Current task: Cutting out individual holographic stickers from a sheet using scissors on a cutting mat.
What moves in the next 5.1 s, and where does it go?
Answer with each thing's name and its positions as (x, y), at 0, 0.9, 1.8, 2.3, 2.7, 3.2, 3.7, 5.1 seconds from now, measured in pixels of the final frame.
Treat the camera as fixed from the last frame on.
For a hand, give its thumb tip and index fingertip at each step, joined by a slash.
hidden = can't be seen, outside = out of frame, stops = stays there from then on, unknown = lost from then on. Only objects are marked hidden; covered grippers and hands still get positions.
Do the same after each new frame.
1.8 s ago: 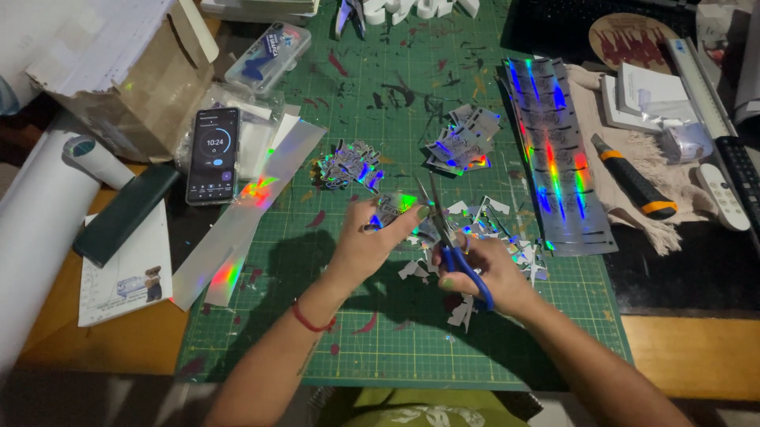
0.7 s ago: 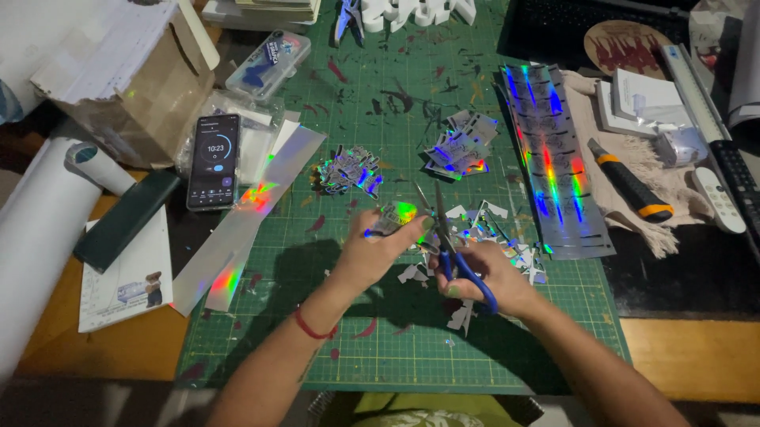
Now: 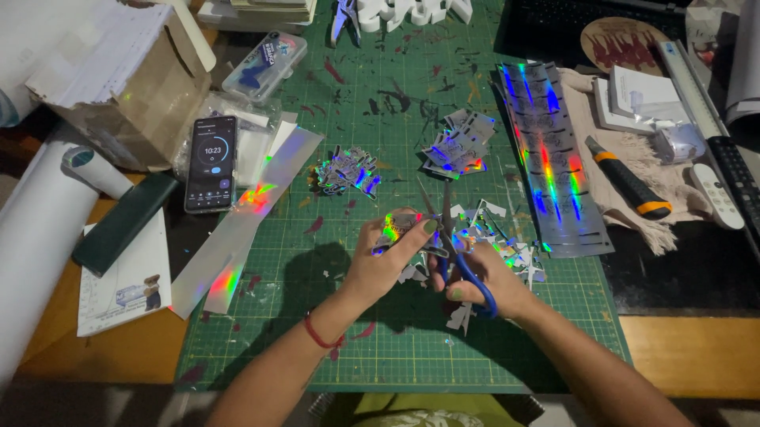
holographic sticker piece with black print: (406, 231) (416, 236) (397, 210) (402, 196) (407, 198) (407, 197) (407, 192) (432, 192)
left hand: (432, 222)/(423, 250) (437, 220)/(434, 244) (419, 225)/(408, 236) (405, 206)/(388, 232) (412, 208)/(389, 236) (410, 208)/(385, 237) (410, 207)/(385, 237) (413, 208)/(402, 228)
right hand: (438, 299)/(426, 277) (435, 293)/(429, 272) (438, 283)/(440, 265) (432, 289)/(437, 273) stops

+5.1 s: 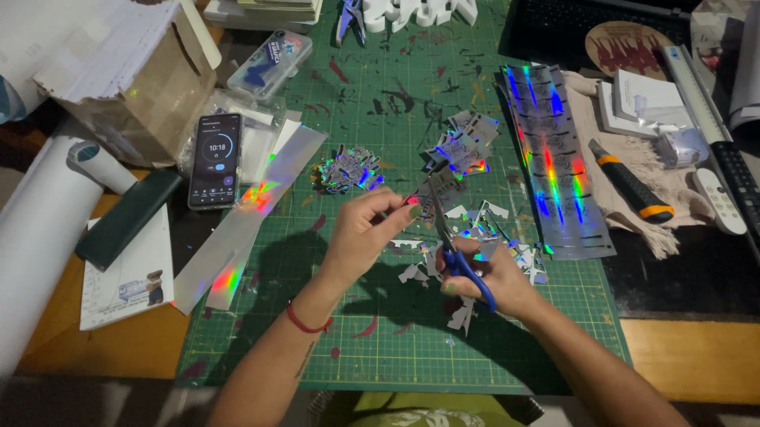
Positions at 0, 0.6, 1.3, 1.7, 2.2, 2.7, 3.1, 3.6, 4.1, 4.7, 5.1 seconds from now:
holographic sticker piece with black print: (437, 192) (442, 203) (445, 211) (451, 204) (443, 204) (447, 203) (444, 201) (415, 219) (434, 227) (444, 228) (445, 229)
left hand: (418, 208)/(407, 228) (419, 210)/(410, 226) (417, 207)/(405, 224) (428, 215)/(417, 233) (431, 219)/(423, 239) (434, 221)/(429, 242) (432, 224)/(430, 245) (420, 210)/(420, 221) (437, 217)/(415, 247) (443, 229)/(434, 261) (444, 229)/(437, 270)
right hand: (435, 289)/(441, 274) (428, 294)/(429, 277) (433, 298)/(435, 284) (434, 295)/(425, 275) (443, 291)/(426, 264) (441, 291)/(431, 267) (439, 287)/(433, 266) (439, 296)/(446, 275) (449, 292)/(434, 272) (437, 295)/(434, 274) (434, 300)/(435, 284)

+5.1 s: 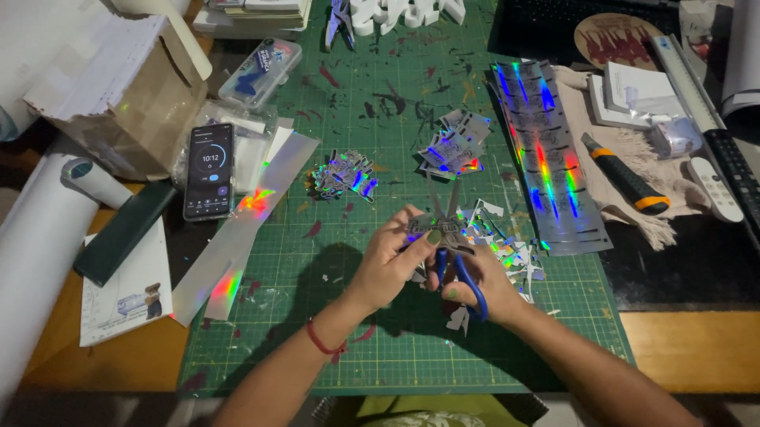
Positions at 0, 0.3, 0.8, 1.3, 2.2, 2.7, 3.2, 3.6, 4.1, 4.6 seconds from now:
holographic sticker piece with black print: (436, 230) (436, 230) (427, 223) (421, 222) (413, 224) (418, 224) (412, 223) stops
left hand: (434, 230)/(430, 271) (434, 228)/(429, 262) (422, 221)/(421, 243) (416, 220)/(410, 243) (409, 211)/(387, 245) (413, 212)/(392, 248) (406, 211)/(399, 239) (409, 208)/(394, 233) stops
right hand: (428, 302)/(429, 285) (427, 294)/(430, 282) (434, 289)/(436, 270) (432, 289)/(438, 273) (425, 293)/(430, 275) (424, 289)/(429, 271) (427, 292)/(433, 275) (426, 294)/(430, 278) stops

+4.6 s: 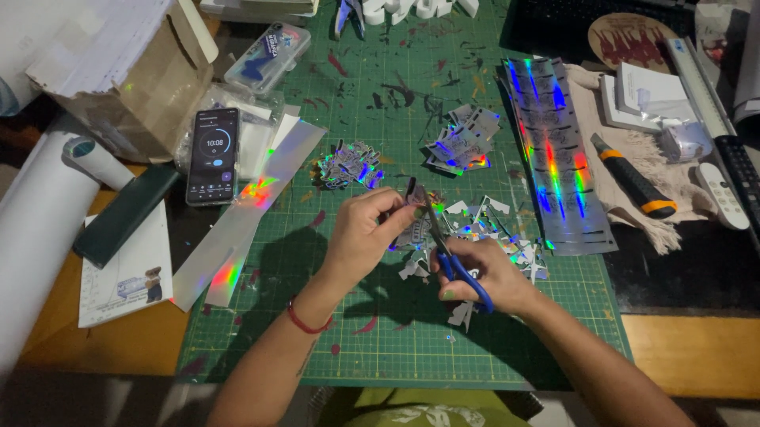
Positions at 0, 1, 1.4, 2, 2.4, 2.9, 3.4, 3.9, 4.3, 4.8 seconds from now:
blue-handled scissors: (444, 250) (454, 245) (456, 246) (455, 244) (460, 239) (455, 241) (454, 242) (445, 244) (441, 247) (441, 249)
holographic sticker piece with black print: (417, 217) (441, 227) (447, 230) (432, 223) (438, 215) (433, 213) (427, 210) (419, 210) (415, 210) (424, 220)
left hand: (422, 207)/(401, 228) (440, 219)/(419, 251) (442, 218)/(433, 260) (427, 222)/(419, 247) (433, 216)/(425, 229) (421, 206)/(418, 226) (417, 204)/(416, 220) (408, 197)/(410, 207) (407, 196)/(406, 204) (414, 206)/(414, 209)
right hand: (434, 298)/(438, 277) (440, 294)/(434, 269) (444, 289)/(429, 262) (438, 289)/(441, 269) (443, 278)/(447, 261) (439, 278)/(437, 259) (439, 280)/(441, 263) (431, 287)/(437, 269) (432, 291)/(437, 275) (430, 295)/(430, 275)

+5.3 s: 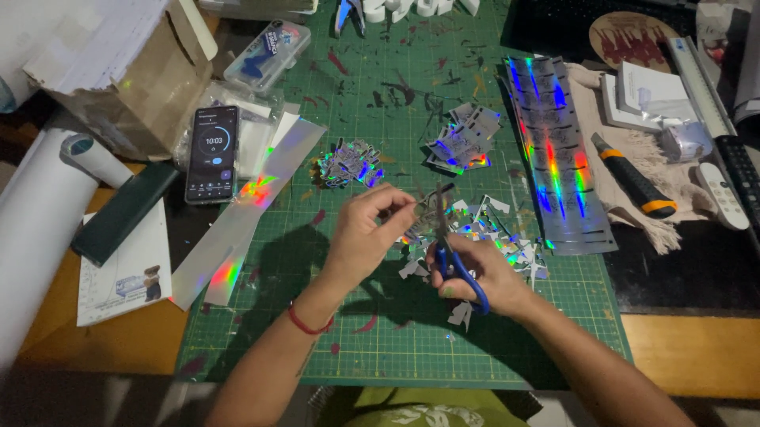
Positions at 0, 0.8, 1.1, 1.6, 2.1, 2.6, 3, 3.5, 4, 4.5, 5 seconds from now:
blue-handled scissors: (444, 247) (458, 244) (458, 243) (460, 241) (452, 247) (452, 248) (453, 246) stops
holographic sticker piece with black print: (429, 217) (446, 224) (446, 225) (443, 222) (439, 238) (443, 246) (461, 233) (463, 232) (463, 228) (460, 230) (450, 233)
left hand: (418, 208)/(418, 214) (443, 223)/(429, 243) (445, 224)/(433, 243) (440, 226)/(430, 240) (428, 206)/(428, 218) (427, 210)/(428, 221) (441, 219)/(437, 236) (440, 224)/(433, 244) (440, 226)/(436, 243) (438, 219)/(436, 236) (427, 211)/(428, 223)
right hand: (434, 292)/(429, 269) (447, 288)/(435, 264) (442, 283)/(443, 268) (443, 282)/(443, 266) (436, 279)/(444, 269) (441, 284)/(439, 272) (429, 274)/(427, 267) (426, 279)/(426, 269) (439, 274)/(440, 274) (440, 270)/(436, 270) (435, 272)/(448, 292)

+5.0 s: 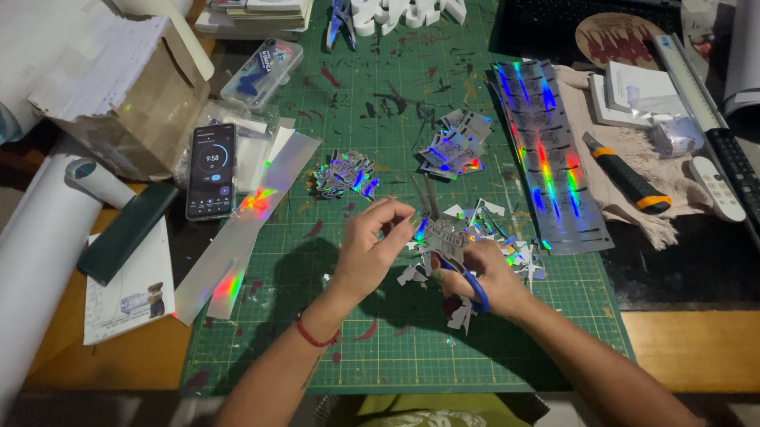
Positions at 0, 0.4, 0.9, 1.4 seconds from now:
right hand: (428, 277)/(442, 296) (431, 276)/(445, 280) stops

